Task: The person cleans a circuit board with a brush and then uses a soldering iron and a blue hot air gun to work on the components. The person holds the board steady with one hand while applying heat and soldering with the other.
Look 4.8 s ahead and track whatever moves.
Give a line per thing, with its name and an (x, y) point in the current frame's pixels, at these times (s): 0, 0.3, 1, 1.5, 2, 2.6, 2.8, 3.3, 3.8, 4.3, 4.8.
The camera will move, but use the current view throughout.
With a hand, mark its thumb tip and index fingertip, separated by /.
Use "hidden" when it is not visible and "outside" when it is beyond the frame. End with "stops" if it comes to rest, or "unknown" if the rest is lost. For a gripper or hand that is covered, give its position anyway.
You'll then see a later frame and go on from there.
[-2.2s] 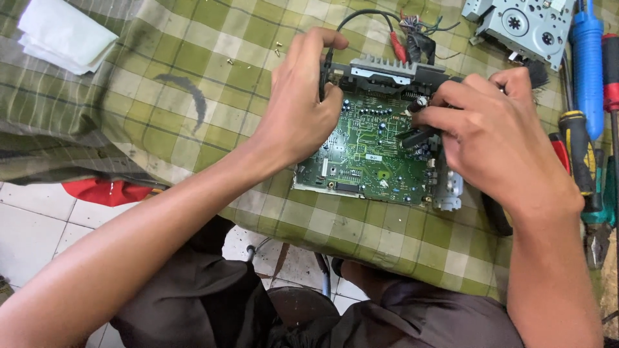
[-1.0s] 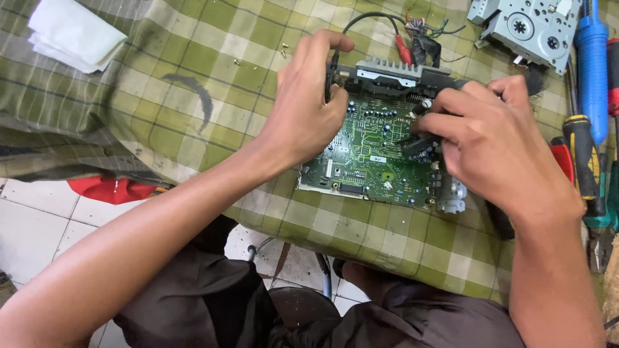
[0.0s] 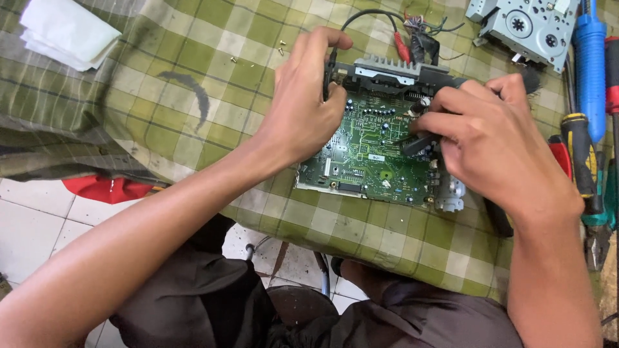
small black brush: (465, 110) (469, 111) (468, 112) (470, 111) (464, 109) (457, 114) (466, 114) (476, 114) (461, 116) (465, 113) (446, 115)
right hand: (447, 129)/(422, 131) (456, 127)/(429, 132) (453, 129)/(427, 135) (453, 129)/(427, 135) (448, 126)/(418, 132) (447, 132)/(418, 134) (449, 132)/(424, 133) (462, 134)/(431, 135) (449, 137)/(421, 133) (449, 126)/(422, 128) (444, 119)/(403, 130)

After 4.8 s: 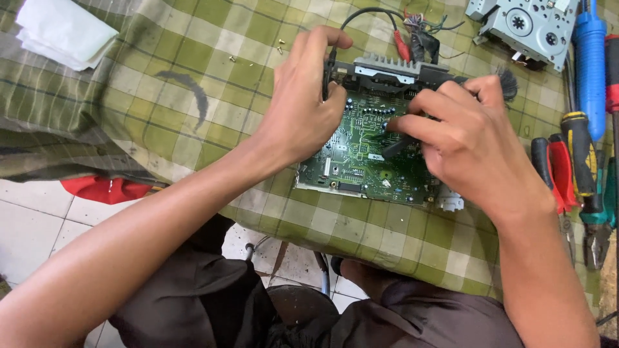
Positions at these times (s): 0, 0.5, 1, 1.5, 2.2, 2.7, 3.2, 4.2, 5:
small black brush: (445, 114) (440, 112) (449, 111) (538, 91) (439, 151) (419, 171) (398, 184) (411, 155) (433, 165)
right hand: (443, 118)/(401, 129) (446, 122)/(407, 135) (437, 121)/(406, 128) (498, 70)/(504, 71) (417, 168)/(409, 155) (399, 187)/(387, 181) (386, 202)/(374, 196) (397, 160)/(390, 157) (426, 172)/(409, 160)

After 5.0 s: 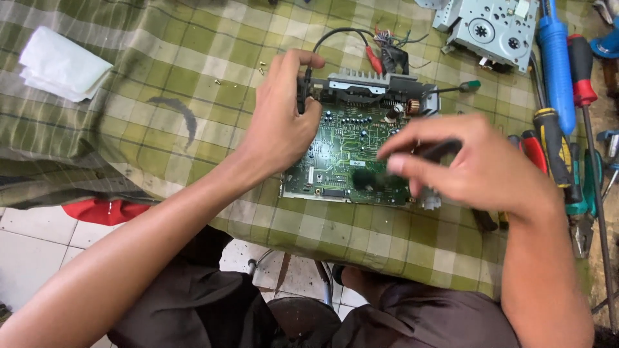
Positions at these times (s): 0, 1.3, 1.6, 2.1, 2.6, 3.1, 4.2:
small black brush: (406, 165) (489, 125) (464, 106) stops
blue desoldering pump: (556, 64) (556, 64) (556, 64) outside (601, 57) (584, 43) (124, 54)
left hand: (304, 106)/(320, 72) (307, 106)/(321, 73) (316, 95)/(321, 62) (308, 68)/(298, 38) (315, 74)/(305, 44) (305, 72)/(293, 38) unknown
right hand: (394, 171)/(379, 161) (489, 79)/(533, 12) (526, 69)/(556, 39) (597, 75)/(604, 71) outside (573, 81)/(615, 81) (348, 286)/(364, 152)

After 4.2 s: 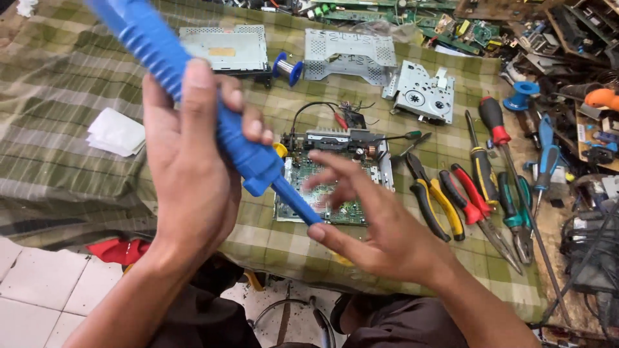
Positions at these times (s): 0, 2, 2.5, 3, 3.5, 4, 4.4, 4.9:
blue desoldering pump: (208, 111) (280, 125) (257, 116) (283, 119) (265, 124) (261, 129) (253, 130) (253, 128)
orange soldering iron: (602, 98) hidden hidden (504, 110) (410, 182) (419, 182) (402, 182) (397, 182)
left hand: (194, 73)/(199, 61) (277, 104)/(308, 133) (216, 82)/(274, 97) (263, 107)/(306, 113) (241, 113)/(287, 121) (236, 116)/(284, 121) (221, 117)/(276, 121) (221, 113)/(274, 120)

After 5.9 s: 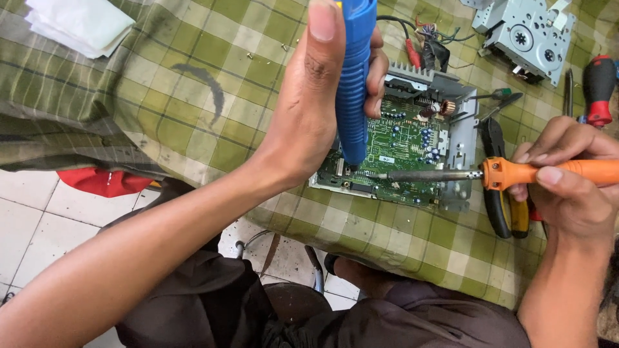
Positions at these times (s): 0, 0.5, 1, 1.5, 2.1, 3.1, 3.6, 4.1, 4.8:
blue desoldering pump: (354, 66) (351, 71) (350, 75) (355, 79) (359, 83) (370, 92) (362, 55) (437, 117) (355, 268)
orange soldering iron: (503, 174) (500, 175) (498, 174) (498, 177) (497, 179) (500, 187) outside outside outside
left hand: (319, 26)/(383, 48) (316, 33)/(381, 48) (316, 39)/(378, 51) (322, 41)/(383, 52) (316, 54)/(389, 56) (350, 78)/(386, 71) (424, 12)/(402, 16) (430, 128)/(403, 108) (366, 238)/(350, 264)
right hand: (544, 171)/(548, 170) (542, 173)/(546, 170) (537, 172)/(547, 171) (536, 177)/(543, 175) (535, 180)/(543, 176) (535, 191)/(544, 182) outside outside outside

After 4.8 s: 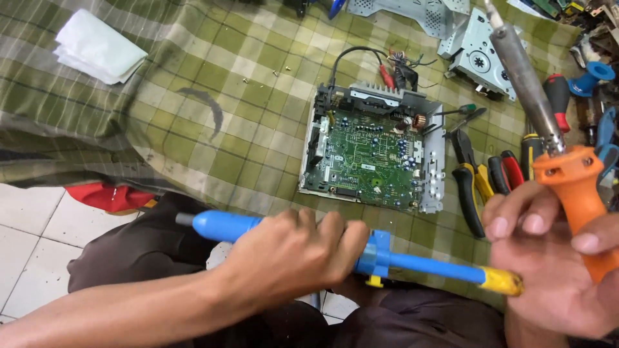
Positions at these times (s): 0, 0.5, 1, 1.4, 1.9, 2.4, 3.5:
blue desoldering pump: (334, 247) (311, 268) (325, 41) (348, 72) (329, 79) (319, 80) (329, 91)
orange soldering iron: (566, 174) (425, 206) (611, 141) (480, 216) (460, 219) (459, 216) (456, 213)
left hand: (343, 222)/(329, 244) (349, 247)/(335, 269) (352, 62)/(374, 82) (336, 31)/(366, 39) (315, 42)/(350, 59) (304, 44)/(341, 56) (312, 60)/(331, 45)
right hand: (618, 279)/(575, 253) (455, 279)/(440, 268) outside/(600, 185) (508, 224)/(506, 218) (487, 225)/(484, 220) (490, 225)/(489, 219) (487, 220)/(486, 217)

